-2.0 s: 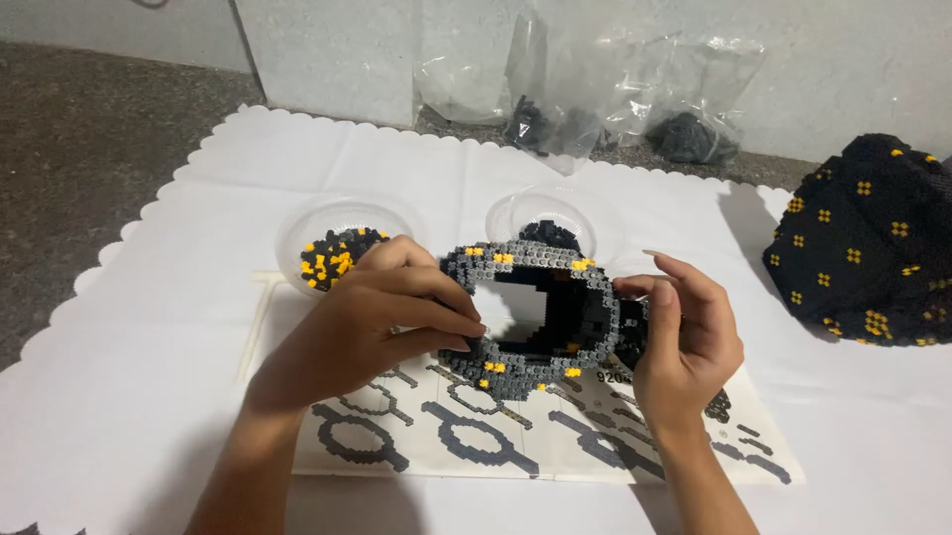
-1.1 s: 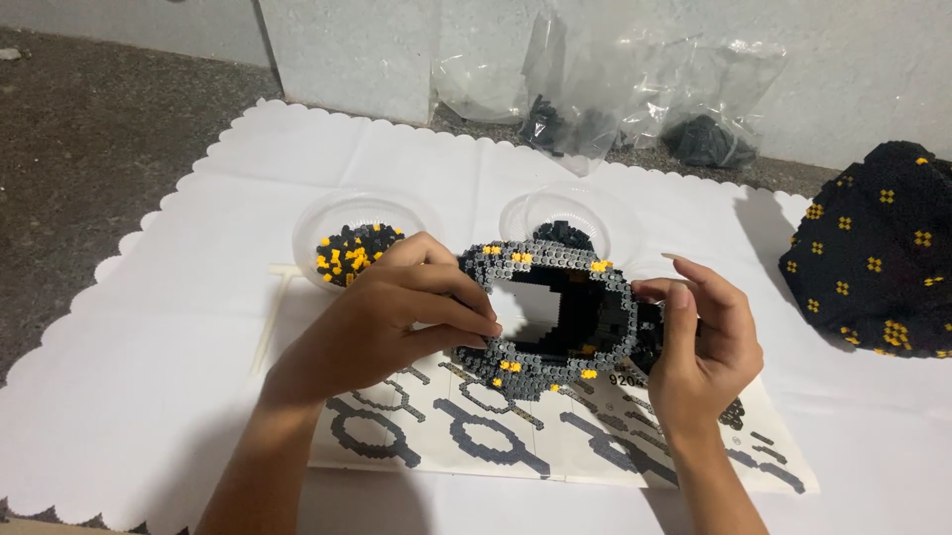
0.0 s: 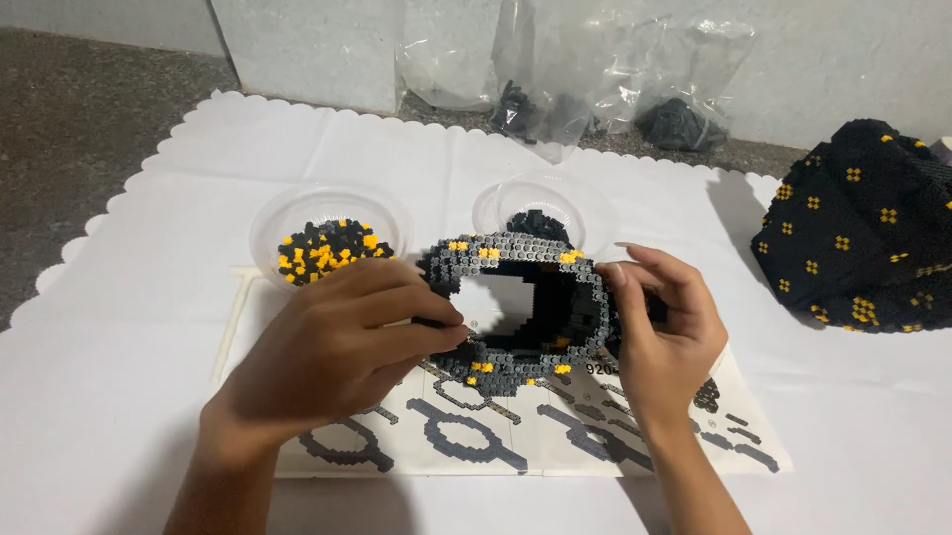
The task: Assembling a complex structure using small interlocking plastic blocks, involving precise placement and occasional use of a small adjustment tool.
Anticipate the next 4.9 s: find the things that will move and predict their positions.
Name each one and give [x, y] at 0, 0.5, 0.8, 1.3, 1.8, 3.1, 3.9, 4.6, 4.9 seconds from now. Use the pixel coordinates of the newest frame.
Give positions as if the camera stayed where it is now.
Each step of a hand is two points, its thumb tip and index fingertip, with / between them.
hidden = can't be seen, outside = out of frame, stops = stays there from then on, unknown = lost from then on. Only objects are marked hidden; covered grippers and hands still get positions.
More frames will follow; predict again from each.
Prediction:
left hand: [440, 337]/[453, 341] [441, 349]/[455, 350] [446, 350]/[453, 349] [440, 342]/[458, 349] [426, 340]/[449, 355] [458, 349]/[465, 353] [453, 348]/[474, 345] [469, 347]/[451, 353] [471, 356]/[448, 366]
right hand: [617, 269]/[633, 253] [614, 270]/[622, 262] [616, 271]/[622, 263] [619, 273]/[624, 262] [616, 273]/[622, 261] [476, 372]/[529, 299] [480, 370]/[531, 301] [476, 374]/[538, 299] [479, 378]/[538, 301]

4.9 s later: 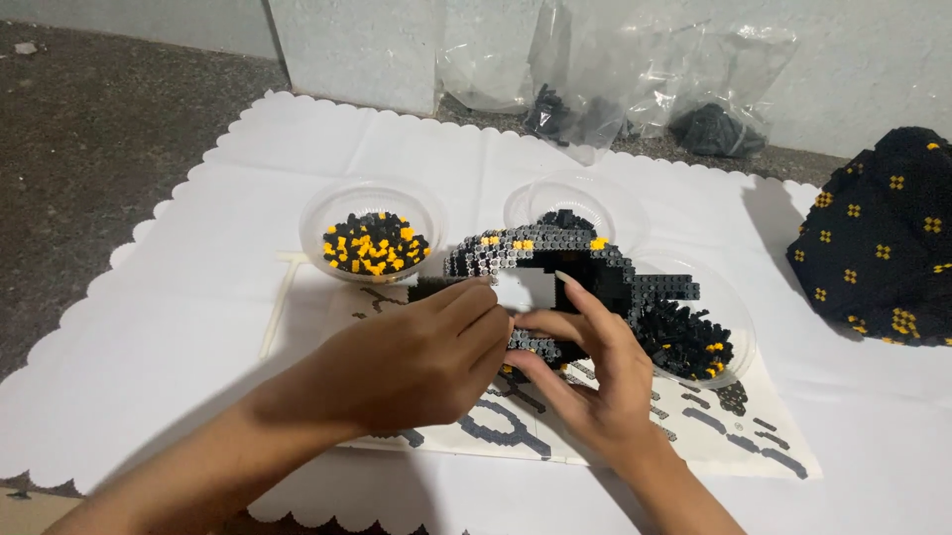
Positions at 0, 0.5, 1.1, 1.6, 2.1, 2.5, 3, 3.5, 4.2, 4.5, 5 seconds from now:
small white plastic hammer tool: [280, 302] [280, 302] [280, 302] [280, 302] [279, 297] [278, 295] [395, 302] [481, 338] [475, 323] [477, 327] [459, 327]
left hand: [503, 334]/[480, 344] [494, 327]/[487, 337] [465, 330]/[476, 348] [469, 331]/[475, 349] [359, 271]/[368, 242] [301, 323]/[301, 310] [314, 457]/[326, 327] [401, 366]/[462, 326] [395, 355]/[452, 318] [385, 370]/[453, 324] [370, 364]/[437, 320]
right hand: [508, 359]/[568, 286] [509, 354]/[563, 282] [506, 352]/[557, 282] [509, 352]/[562, 278] [506, 349]/[553, 278] [506, 352]/[547, 277] [504, 351]/[544, 282] [507, 350]/[555, 266] [505, 346]/[554, 267] [507, 345]/[552, 269] [506, 347]/[546, 269]

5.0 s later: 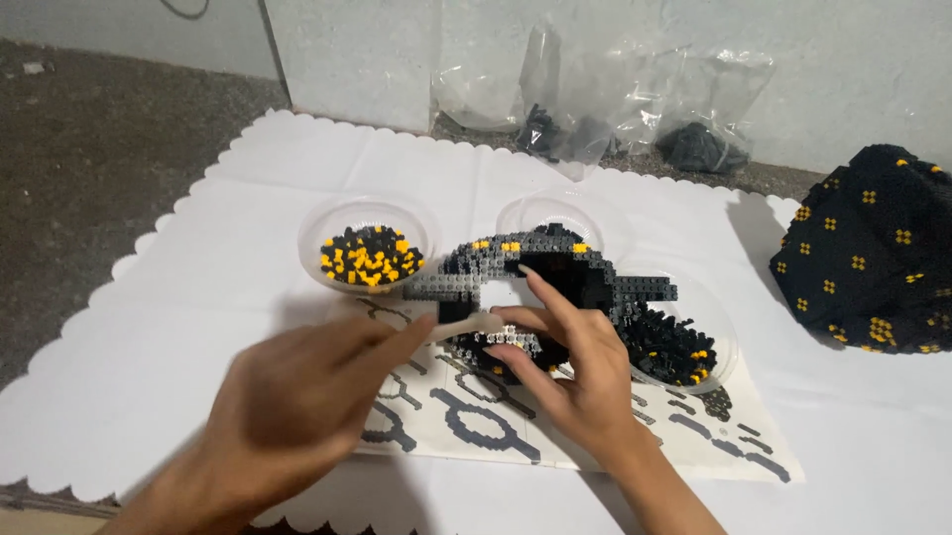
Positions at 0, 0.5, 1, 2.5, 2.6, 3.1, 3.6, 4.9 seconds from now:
small white plastic hammer tool: [449, 330] [459, 335] [463, 330] [287, 377] stops
left hand: [364, 365]/[428, 323] [383, 365]/[441, 327] [374, 384]/[436, 328] [484, 334]/[475, 233] [481, 331]/[474, 238] [453, 321]/[462, 284] [465, 327]/[470, 287] [435, 322]/[437, 252]
right hand: [494, 350]/[531, 275] [492, 352]/[539, 278] [499, 362]/[575, 269] [689, 329]/[705, 202] [632, 336]/[640, 248] [625, 324]/[637, 297] stops

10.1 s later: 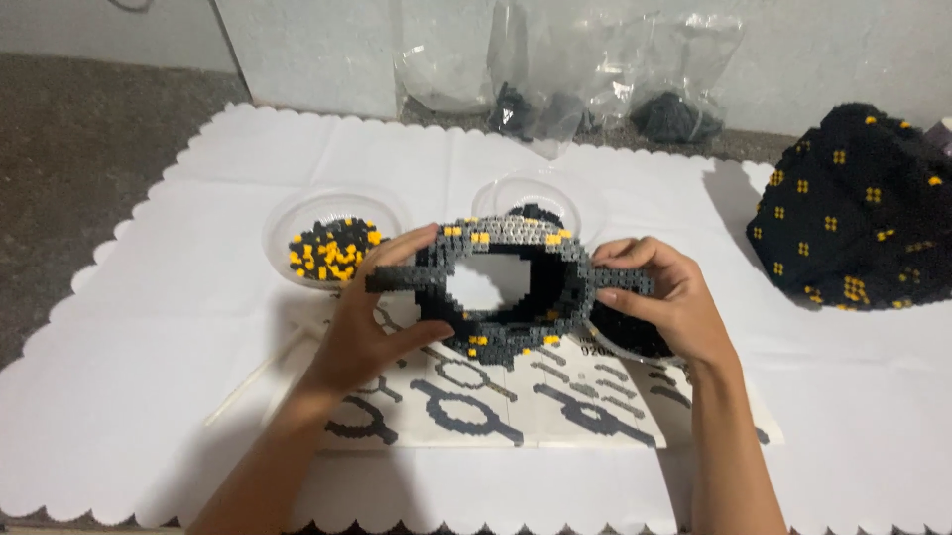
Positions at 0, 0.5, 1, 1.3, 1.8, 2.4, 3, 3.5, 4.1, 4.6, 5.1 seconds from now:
left hand: [453, 330]/[430, 236] [411, 284]/[417, 259] [216, 235]/[244, 239] [274, 239]/[293, 241] [393, 279]/[404, 259] [388, 286]/[391, 257] [322, 273]/[314, 297] [319, 279]/[295, 302] [345, 265]/[349, 301] [355, 276]/[353, 301] [373, 287]/[368, 306]
right hand: [603, 299]/[612, 275] [598, 288]/[604, 250] [603, 280]/[604, 268] [601, 281]/[604, 267] [599, 279]/[602, 265] [610, 281]/[609, 267] stops

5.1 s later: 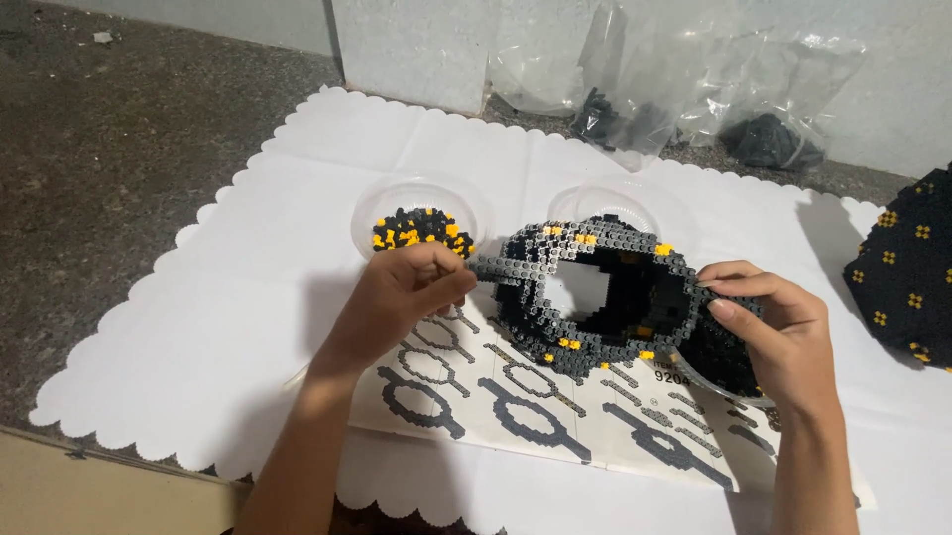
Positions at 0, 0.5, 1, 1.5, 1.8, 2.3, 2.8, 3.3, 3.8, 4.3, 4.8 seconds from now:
left hand: [472, 278]/[463, 296] [477, 280]/[466, 298] [476, 280]/[465, 298] [503, 319]/[506, 241] [507, 314]/[505, 311] [495, 307]/[493, 307] stops
right hand: [714, 308]/[716, 297] [714, 308]/[717, 297] [714, 307]/[715, 296] [724, 302]/[712, 290] [763, 274]/[741, 271] [735, 324]/[715, 296] [745, 306]/[743, 277] [750, 318]/[750, 298] [719, 352]/[737, 349] [726, 332]/[723, 322] [713, 333]/[725, 325]

